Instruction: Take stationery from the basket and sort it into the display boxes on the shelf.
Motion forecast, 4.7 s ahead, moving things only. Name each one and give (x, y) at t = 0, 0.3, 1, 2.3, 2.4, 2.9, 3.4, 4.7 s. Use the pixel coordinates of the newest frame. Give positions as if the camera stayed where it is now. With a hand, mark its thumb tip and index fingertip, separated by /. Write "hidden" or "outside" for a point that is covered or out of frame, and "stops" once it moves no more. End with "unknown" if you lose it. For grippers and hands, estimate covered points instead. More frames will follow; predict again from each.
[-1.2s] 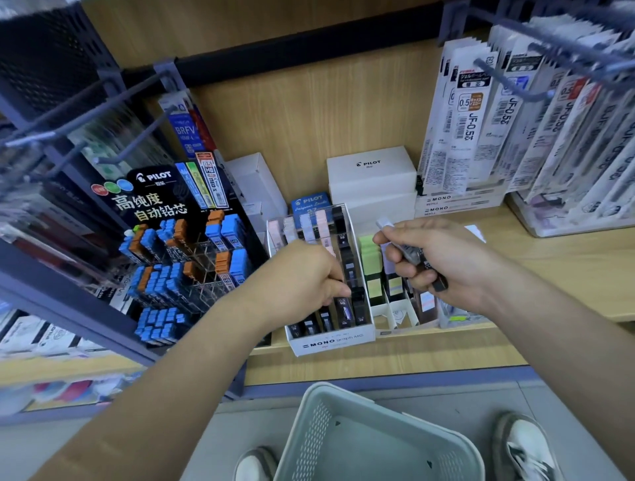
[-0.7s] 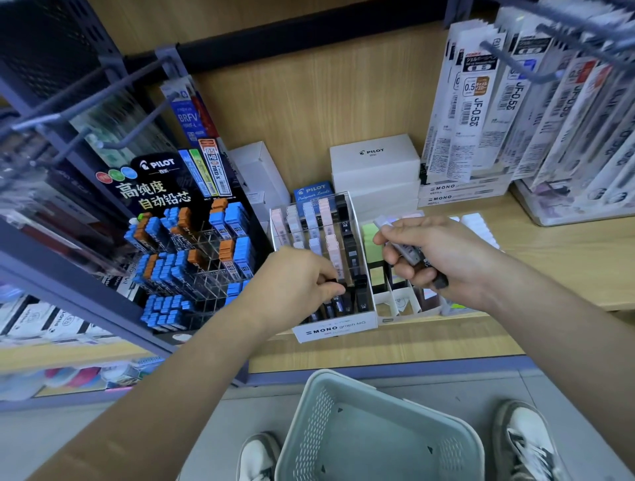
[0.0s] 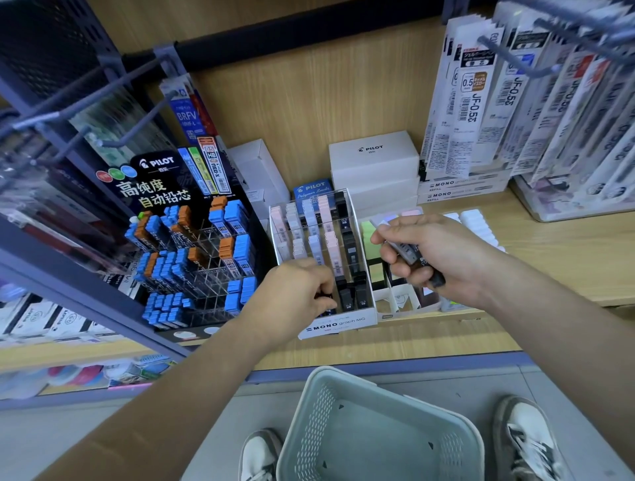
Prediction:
black pencil lead case: (426, 269) (425, 271) (399, 285) (284, 260) (286, 266) (284, 265) (284, 265) hidden
translucent white pencil lead case: (399, 246) (389, 245) (358, 251) (373, 238) (371, 240) (359, 248) (268, 206) hidden
left hand: (338, 298)/(327, 291) (334, 298)/(326, 293) (339, 236)/(338, 227) (279, 245)/(289, 237) (283, 246)/(290, 238) (280, 235)/(286, 234) (247, 197)/(246, 182) (314, 260)/(320, 255)
right hand: (376, 233)/(375, 245) (378, 246)/(365, 252) (347, 238)/(337, 258) (361, 229)/(342, 242) (360, 232)/(341, 243) (350, 240)/(334, 245) (345, 227)/(335, 245) (376, 273)/(370, 274)

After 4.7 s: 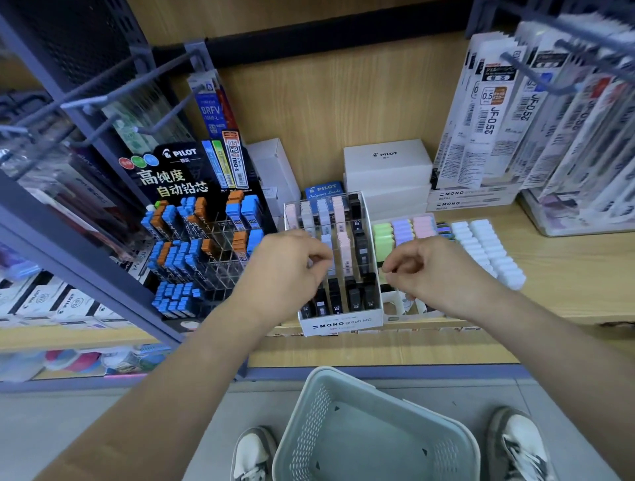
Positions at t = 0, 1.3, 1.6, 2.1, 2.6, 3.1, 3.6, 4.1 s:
left hand: (328, 258)/(333, 254) (365, 287)/(366, 273) (335, 268)/(333, 285) (297, 319)/(285, 310) (296, 313)/(287, 308) (291, 302)/(286, 304) (422, 295)/(428, 247) (423, 274)/(425, 231)
right hand: (387, 274)/(382, 275) (396, 289)/(384, 287) (404, 293)/(391, 290) (384, 318)/(378, 310) (377, 320)/(375, 302) (404, 322)/(392, 311) (508, 293)/(534, 258) (488, 304)/(480, 275)

